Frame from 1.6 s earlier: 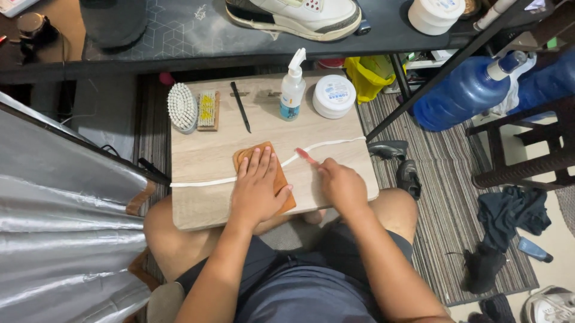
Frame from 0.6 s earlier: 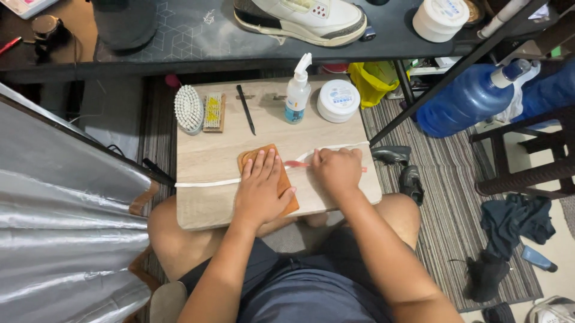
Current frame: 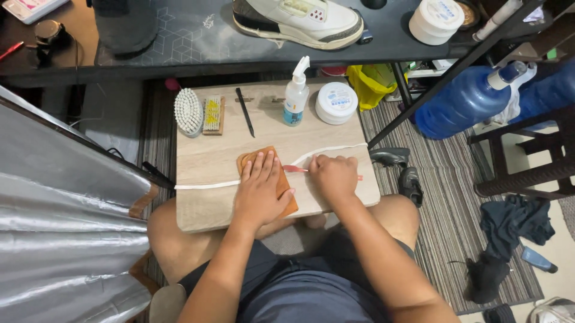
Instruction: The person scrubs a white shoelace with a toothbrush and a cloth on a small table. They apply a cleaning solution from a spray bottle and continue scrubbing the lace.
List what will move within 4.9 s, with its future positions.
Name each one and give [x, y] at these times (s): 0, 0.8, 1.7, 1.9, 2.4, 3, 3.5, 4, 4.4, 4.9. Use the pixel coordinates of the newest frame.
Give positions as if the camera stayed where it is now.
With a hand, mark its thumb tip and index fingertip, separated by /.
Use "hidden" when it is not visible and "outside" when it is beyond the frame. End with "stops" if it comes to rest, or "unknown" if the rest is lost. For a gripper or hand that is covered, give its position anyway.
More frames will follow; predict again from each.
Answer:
red toothbrush: [309, 170] [313, 177] [318, 169] [301, 181] [303, 182] [297, 185] [296, 180] [301, 175] [306, 168] [299, 174]
right hand: [313, 158]/[319, 168] [320, 193]/[315, 177] [326, 184]/[320, 174] [309, 191]/[302, 183] [312, 191]/[304, 184] [303, 193]/[299, 185] [299, 193]/[298, 179] [304, 190]/[302, 176] [308, 182]/[307, 172] [302, 188]/[300, 177]

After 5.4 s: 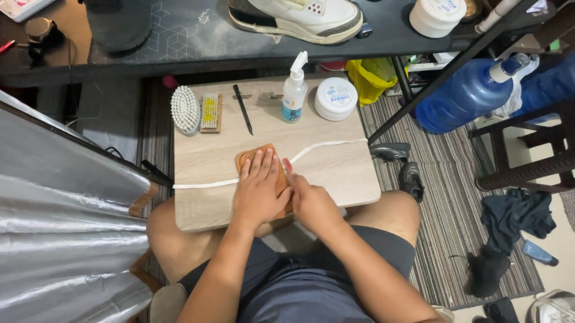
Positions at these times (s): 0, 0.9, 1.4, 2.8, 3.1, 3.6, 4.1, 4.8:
red toothbrush: [293, 178] [313, 165] [304, 173] [314, 166] [296, 180] [306, 171] [316, 162] [319, 163]
right hand: [296, 191]/[293, 179] [315, 179]/[313, 169] [308, 187]/[307, 178] [318, 177]/[314, 169] [300, 193]/[295, 184] [311, 186]/[303, 172] [320, 175]/[315, 165] [323, 174]/[317, 164]

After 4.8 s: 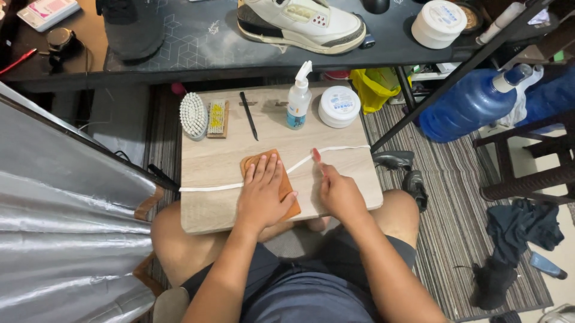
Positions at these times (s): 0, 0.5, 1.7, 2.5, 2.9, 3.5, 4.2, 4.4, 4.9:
red toothbrush: [322, 169] [312, 178] [302, 182] [309, 179] [307, 178] [326, 168] [313, 173] [322, 167] [313, 174]
right hand: [325, 180]/[320, 171] [316, 189]/[311, 181] [308, 193]/[302, 184] [314, 190]/[308, 180] [311, 192]/[304, 177] [328, 180]/[324, 169] [318, 183]/[312, 173] [329, 180]/[322, 170] [318, 185]/[312, 175]

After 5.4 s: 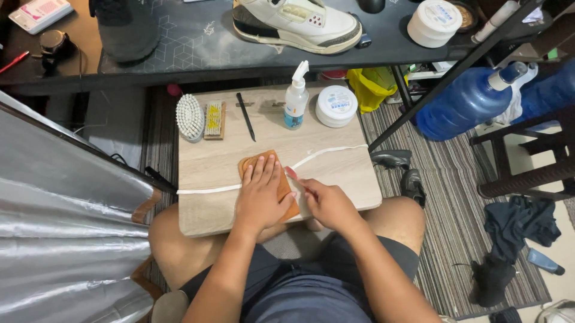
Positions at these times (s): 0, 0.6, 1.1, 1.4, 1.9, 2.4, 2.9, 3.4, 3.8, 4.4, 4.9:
red toothbrush: [301, 184] [299, 185] [316, 172] [305, 181] [299, 185] [316, 173] [322, 168] [311, 176] [302, 183] [307, 176] [318, 164]
right hand: [307, 196]/[300, 184] [306, 196]/[297, 187] [323, 186]/[316, 174] [312, 194]/[306, 183] [307, 198]/[298, 188] [322, 188]/[315, 175] [327, 180]/[322, 172] [317, 187]/[312, 178] [310, 193]/[302, 184] [314, 189]/[308, 177] [322, 173]/[318, 166]

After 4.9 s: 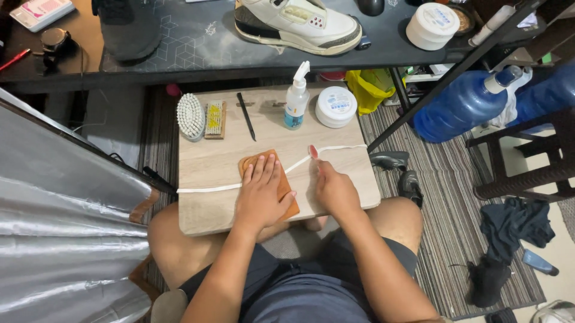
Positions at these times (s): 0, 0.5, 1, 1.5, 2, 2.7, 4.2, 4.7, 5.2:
red toothbrush: [318, 164] [312, 172] [298, 182] [310, 174] [317, 168] [317, 169] [310, 175] stops
right hand: [322, 174]/[318, 167] [314, 184]/[311, 178] [304, 195]/[298, 185] [316, 188]/[310, 176] [320, 179]/[317, 174] [319, 181]/[318, 175] [316, 188]/[310, 177] stops

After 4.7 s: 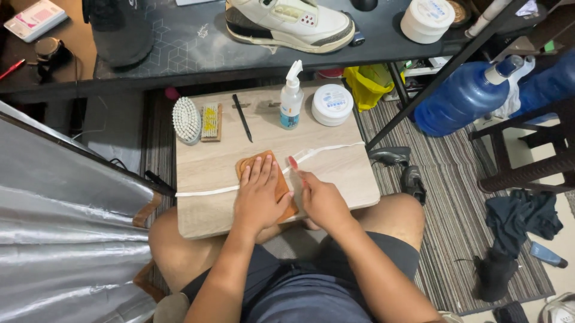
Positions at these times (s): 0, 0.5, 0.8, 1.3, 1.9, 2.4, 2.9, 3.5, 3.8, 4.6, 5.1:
red toothbrush: [301, 177] [305, 176] [315, 181] [318, 188] [314, 189] [311, 186] [318, 196] [321, 200] [312, 198] [307, 196] [312, 202]
left hand: [292, 195]/[275, 164] [293, 195]/[275, 163] [287, 189]/[275, 161] [283, 178]/[302, 160] [284, 182]/[303, 171] [287, 183]/[305, 172] stops
right hand: [307, 188]/[299, 177] [310, 189]/[304, 179] [321, 194]/[319, 178] [321, 204]/[317, 185] [314, 202]/[311, 184] [309, 198]/[305, 185] [320, 208]/[315, 195] [322, 212]/[316, 199] [314, 209]/[309, 197] [309, 207]/[305, 196] [313, 214]/[312, 207]

